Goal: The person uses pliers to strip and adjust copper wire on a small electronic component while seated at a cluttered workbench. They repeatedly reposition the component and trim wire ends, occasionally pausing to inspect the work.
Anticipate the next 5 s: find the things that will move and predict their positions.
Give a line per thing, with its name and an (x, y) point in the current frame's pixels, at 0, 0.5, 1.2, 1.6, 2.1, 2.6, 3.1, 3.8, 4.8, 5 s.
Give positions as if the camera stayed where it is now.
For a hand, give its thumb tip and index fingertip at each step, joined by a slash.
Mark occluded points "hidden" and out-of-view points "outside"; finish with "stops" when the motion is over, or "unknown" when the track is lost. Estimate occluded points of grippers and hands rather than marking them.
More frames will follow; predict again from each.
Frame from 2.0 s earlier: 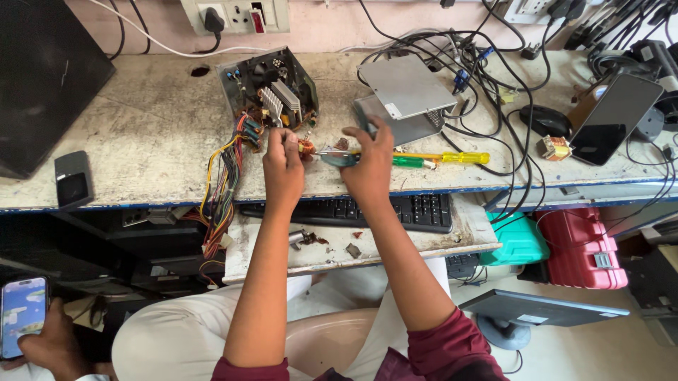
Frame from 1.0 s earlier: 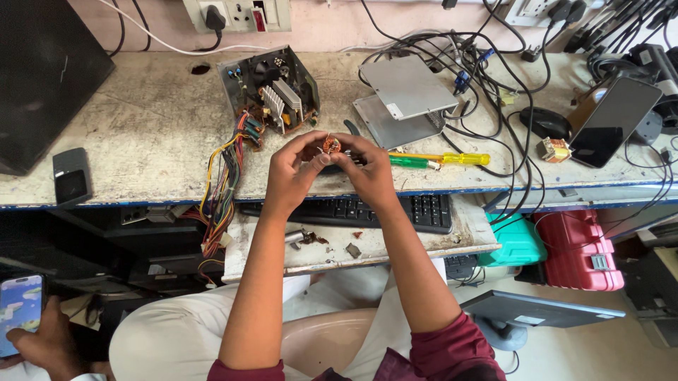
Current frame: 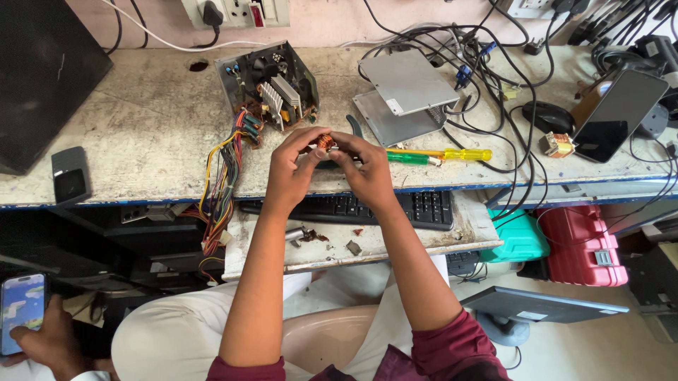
teal-handled pliers: (341, 151) (341, 151) (341, 151) (341, 151) (340, 165) (339, 176) stops
left hand: (328, 150)/(328, 129) (328, 150)/(324, 131) (332, 156)/(324, 138) (338, 156)/(330, 140) (333, 160)/(329, 145) (325, 154)/(324, 140) (322, 150)/(322, 142) (319, 151)/(319, 151) (313, 145)/(313, 141) (315, 144)/(314, 142)
right hand: (333, 153)/(332, 135) (336, 148)/(340, 141) (339, 149)/(339, 149) (340, 152)/(340, 153) (338, 152)/(337, 148) (338, 146)/(335, 143) (335, 150)/(332, 139) (332, 157)/(332, 146) (323, 158)/(323, 134) (323, 158)/(325, 137)

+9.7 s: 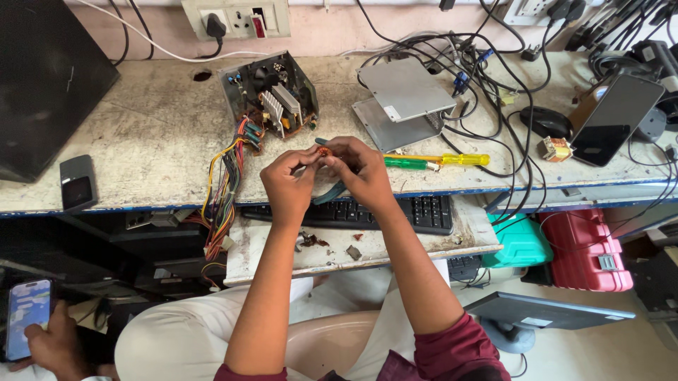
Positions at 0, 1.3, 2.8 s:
small copper wire coil: (323, 153) (328, 148) (341, 150)
left hand: (317, 158)/(315, 154) (322, 155)/(309, 143) (334, 151)/(338, 157)
right hand: (328, 161)/(328, 146) (334, 159)/(332, 137) (347, 144)/(340, 141)

